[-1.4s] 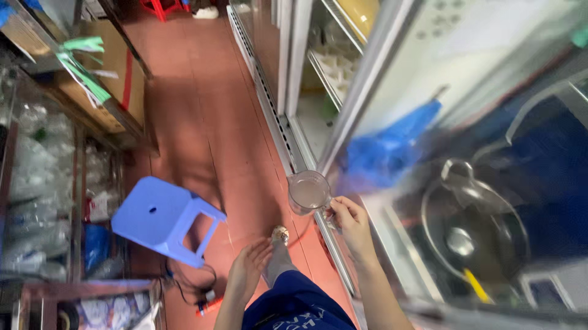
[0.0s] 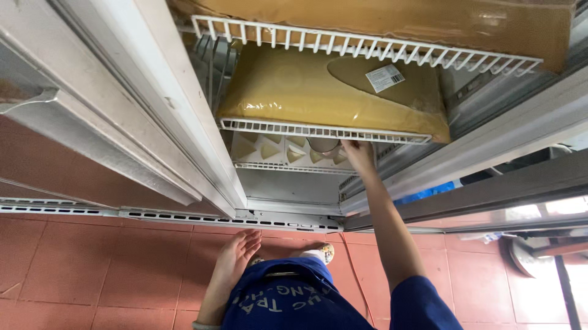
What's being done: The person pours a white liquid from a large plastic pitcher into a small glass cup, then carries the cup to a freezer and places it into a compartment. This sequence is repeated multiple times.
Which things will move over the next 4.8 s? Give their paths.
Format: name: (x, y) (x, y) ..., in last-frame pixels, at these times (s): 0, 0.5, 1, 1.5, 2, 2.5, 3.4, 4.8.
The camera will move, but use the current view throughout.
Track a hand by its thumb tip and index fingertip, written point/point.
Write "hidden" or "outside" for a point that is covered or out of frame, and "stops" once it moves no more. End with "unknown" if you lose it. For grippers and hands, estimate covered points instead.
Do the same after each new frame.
small glass cup: (323, 144) (325, 149) (326, 149) (328, 148) (328, 148) (326, 146) (349, 150) hidden
right hand: (342, 136)/(345, 135) (336, 135)/(344, 127) (336, 136)/(344, 125) (339, 138)/(347, 124) (339, 135)/(347, 124) (345, 133)/(348, 130) (361, 143)/(367, 140) (381, 118)/(394, 106)

